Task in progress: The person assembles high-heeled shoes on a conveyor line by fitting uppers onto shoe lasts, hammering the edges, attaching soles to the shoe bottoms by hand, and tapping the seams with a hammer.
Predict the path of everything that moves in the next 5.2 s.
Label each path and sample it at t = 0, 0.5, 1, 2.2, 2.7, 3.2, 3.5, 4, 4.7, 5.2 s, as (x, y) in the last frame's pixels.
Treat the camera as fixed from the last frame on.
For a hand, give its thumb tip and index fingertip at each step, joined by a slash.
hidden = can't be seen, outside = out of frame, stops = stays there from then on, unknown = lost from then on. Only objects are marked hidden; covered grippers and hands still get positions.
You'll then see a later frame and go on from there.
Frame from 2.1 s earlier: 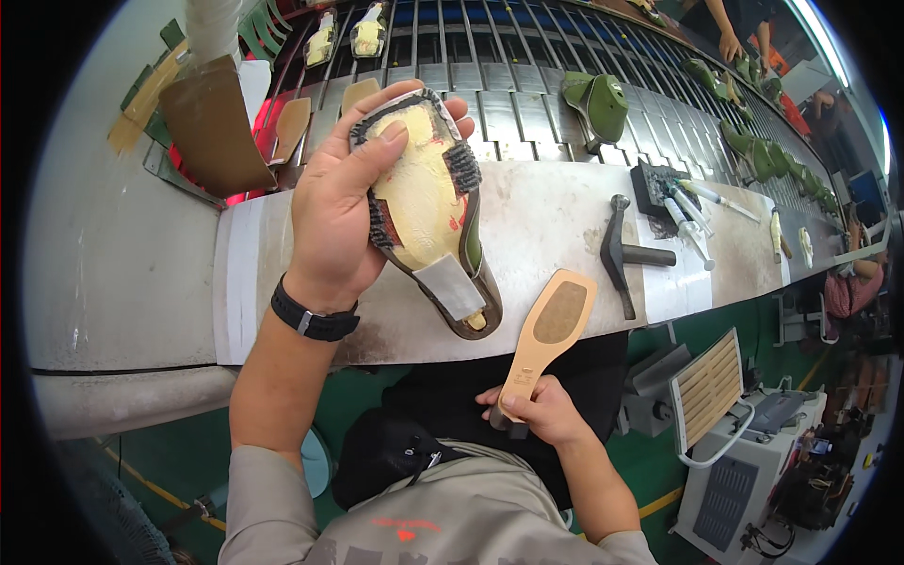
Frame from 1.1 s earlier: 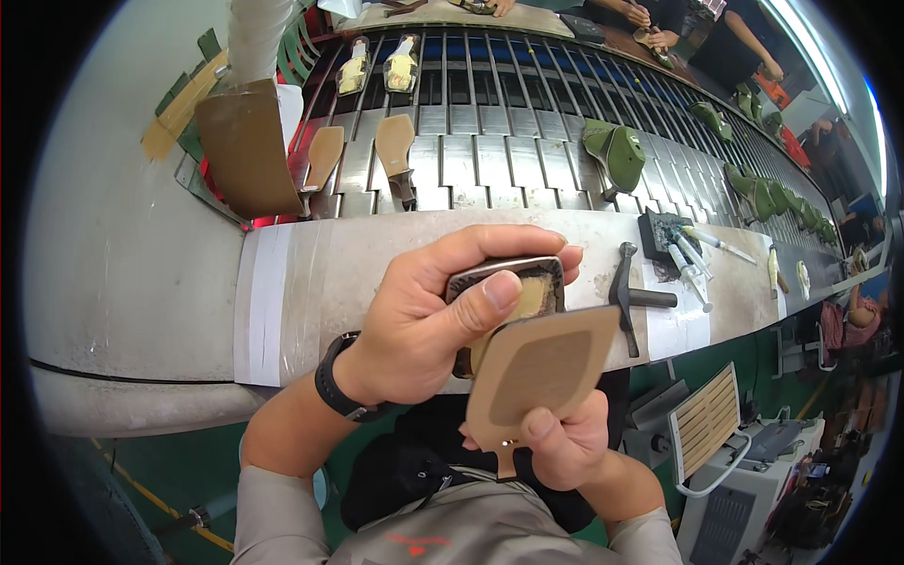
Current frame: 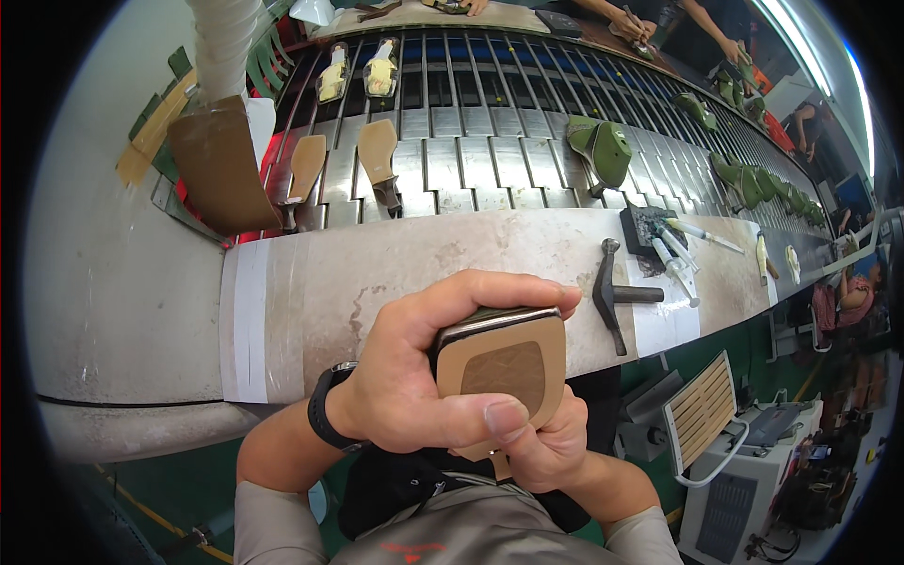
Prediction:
metallic sandal upper on green last: (496, 316) (504, 299) (509, 329) (427, 368) (424, 341) (415, 318) (421, 321) (526, 304) (469, 340) (465, 329)
tan sole with metallic heel: (501, 384) (524, 368) (562, 322) (442, 414) (397, 387) (376, 356) (384, 355) (543, 327) (496, 358) (489, 343)
right hand: (494, 418)/(469, 419) (524, 390)/(490, 400) (582, 316)/(528, 326) (454, 431)/(465, 442) (424, 408)/(450, 421) (406, 383)/(438, 392) (413, 374)/(442, 385) (607, 296)/(589, 272) (510, 325)/(511, 268) (511, 334)/(503, 292)

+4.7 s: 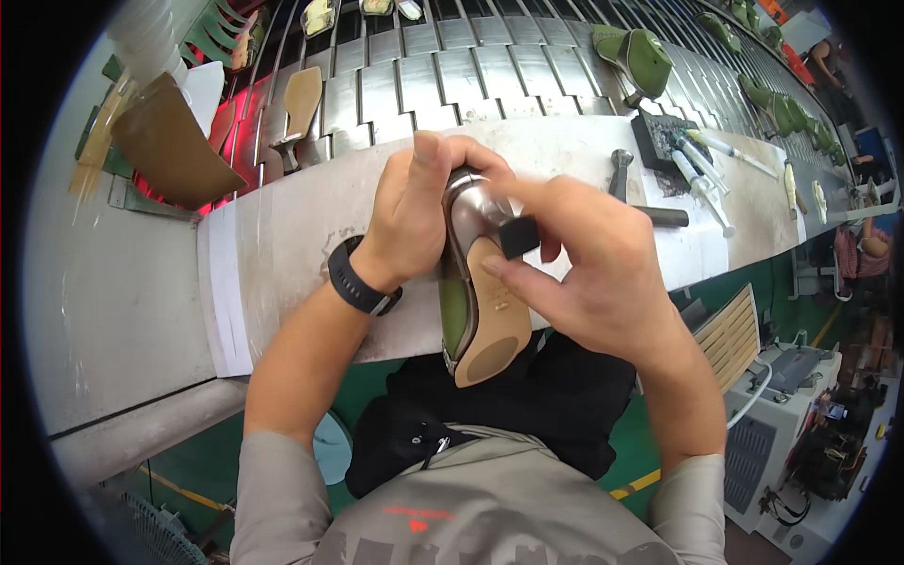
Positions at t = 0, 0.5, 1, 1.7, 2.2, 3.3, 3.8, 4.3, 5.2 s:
metallic sandal upper on green last: (460, 282) (454, 270) (453, 277) (472, 286) (474, 297) (475, 299) (446, 244) (450, 284) (457, 289)
tan sole with metallic heel: (496, 304) (484, 286) (482, 291) (512, 303) (520, 298) (520, 286) (455, 263) (458, 316) (466, 335)
left hand: (420, 120)/(504, 178) (399, 152)/(506, 188) (451, 172)/(503, 192) (511, 135)/(513, 175) (521, 127)/(527, 167) (527, 133)/(526, 170) (431, 305)/(394, 215) (453, 343)/(437, 260) (473, 369)/(445, 290)
right hand: (513, 258)/(507, 187) (515, 269)/(498, 220) (516, 272)/(498, 216) (497, 222)/(541, 201) (511, 218)/(545, 194) (504, 287)/(516, 225) (483, 268)/(503, 197) (468, 315)/(466, 243) (476, 341)/(472, 263)

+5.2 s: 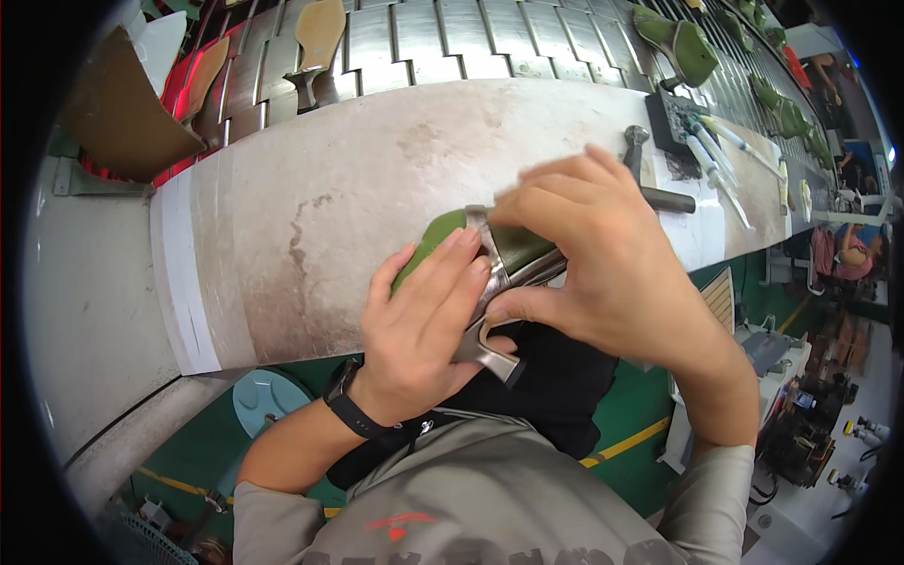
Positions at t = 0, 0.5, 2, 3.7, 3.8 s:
metallic sandal upper on green last: (492, 254) (524, 263) (564, 230) (530, 239) (531, 237)
tan sole with metallic heel: (501, 304) (540, 295) (585, 220) (559, 264) (559, 262)
dark cobbler's hammer: (643, 192) (643, 192) (663, 291) (570, 386) (571, 387)
left hand: (499, 339)/(485, 255) (506, 298)/(529, 201) (541, 279)/(602, 171) (527, 269)/(522, 188) (527, 269)/(522, 188)
right hand: (511, 310)/(511, 227) (552, 288)/(556, 213) (641, 285)/(636, 243) (529, 371)/(552, 325) (525, 377)/(546, 331)

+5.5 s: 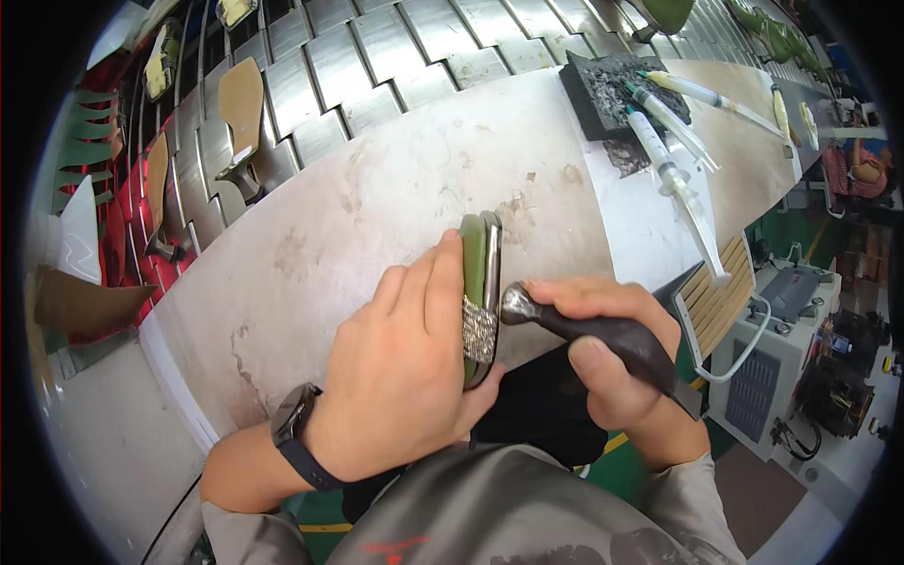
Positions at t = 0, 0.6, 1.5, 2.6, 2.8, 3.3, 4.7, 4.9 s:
metallic sandal upper on green last: (475, 318) (475, 326) (452, 333) (448, 396) (452, 397) (394, 402) (342, 412) (344, 396)
tan sole with metallic heel: (497, 318) (502, 305) (474, 333) (477, 372) (483, 373) (429, 387) (397, 423) (403, 405)
dark cobbler's hammer: (610, 339) (605, 354) (593, 417) (554, 462) (556, 464) (562, 470) (500, 532) (501, 524)
left hand: (484, 366)/(454, 221) (475, 368)/(445, 238) (455, 365)/(433, 230) (428, 434)/(418, 300) (435, 429)/(414, 306) (421, 430)/(324, 296) (404, 450)/(369, 459) (424, 434)/(367, 454)
right hand: (570, 336)/(566, 292) (544, 379)/(546, 308) (539, 434)/(543, 366) (509, 464)/(506, 429) (515, 462)/(509, 434) (530, 485)/(517, 426) (464, 526)/(460, 508) (471, 515)/(469, 496)

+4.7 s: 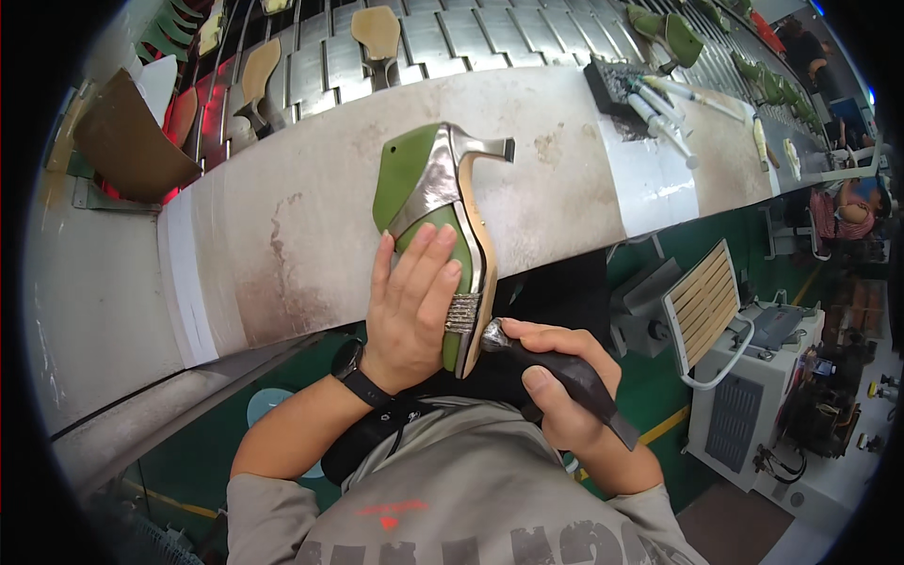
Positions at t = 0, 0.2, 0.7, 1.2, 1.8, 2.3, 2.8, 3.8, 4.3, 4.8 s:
metallic sandal upper on green last: (435, 226) (429, 230) (428, 235) (428, 235) (424, 239) (429, 241) (437, 258) (421, 242) (418, 241) (422, 255)
tan sole with metallic heel: (483, 240) (479, 243) (481, 249) (484, 241) (483, 249) (487, 255) (496, 256) (482, 250) stops
dark cobbler's hammer: (562, 374) (556, 382) (563, 325) (560, 344) (566, 410) (567, 270) (524, 198) (624, 329) (583, 314) (491, 197)
left hand: (465, 299)/(457, 259) (475, 307)/(450, 264) (484, 322)/(464, 290) (463, 318)/(465, 293) (488, 333)/(454, 282) (466, 332)/(464, 309) (470, 357)/(475, 333) (468, 334)/(459, 304) (454, 327)/(451, 303) (462, 346)/(460, 325)
right hand: (522, 376)/(525, 340) (524, 375)/(527, 344) (555, 321)/(538, 295) (516, 359)/(507, 315) (516, 428)/(516, 385) (531, 292)/(525, 263) (496, 229)/(495, 194) (630, 358)/(627, 333) (662, 349)/(625, 323) (517, 180)/(501, 188)

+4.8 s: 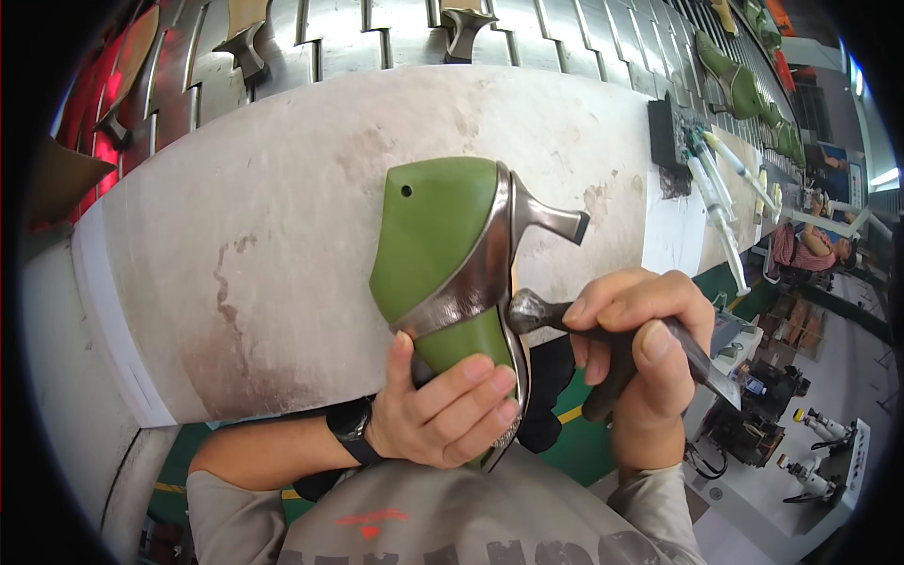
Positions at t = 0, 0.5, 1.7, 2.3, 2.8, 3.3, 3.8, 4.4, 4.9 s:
metallic sandal upper on green last: (452, 297) (447, 294) outside stops
tan sole with metallic heel: (517, 294) (510, 288) outside outside stops
dark cobbler's hammer: (621, 336) (648, 317) (608, 226) stops
metallic sandal upper on green last: hidden hidden hidden outside hidden (154, 411) (131, 423) hidden hidden
tan sole with metallic heel: (462, 20) (462, 20) (462, 20) outside outside (468, 127) (438, 158) (446, 140) (446, 158)
left hand: (495, 406)/(507, 399) (491, 404)/(504, 394) (358, 246)/(370, 204) outside unknown
right hand: (652, 324)/(619, 307) (614, 297)/(596, 298) outside (468, 41)/(473, 23) outside (488, 239)/(472, 191) (416, 217)/(421, 276) (385, 208)/(404, 242) (444, 286)/(472, 243)

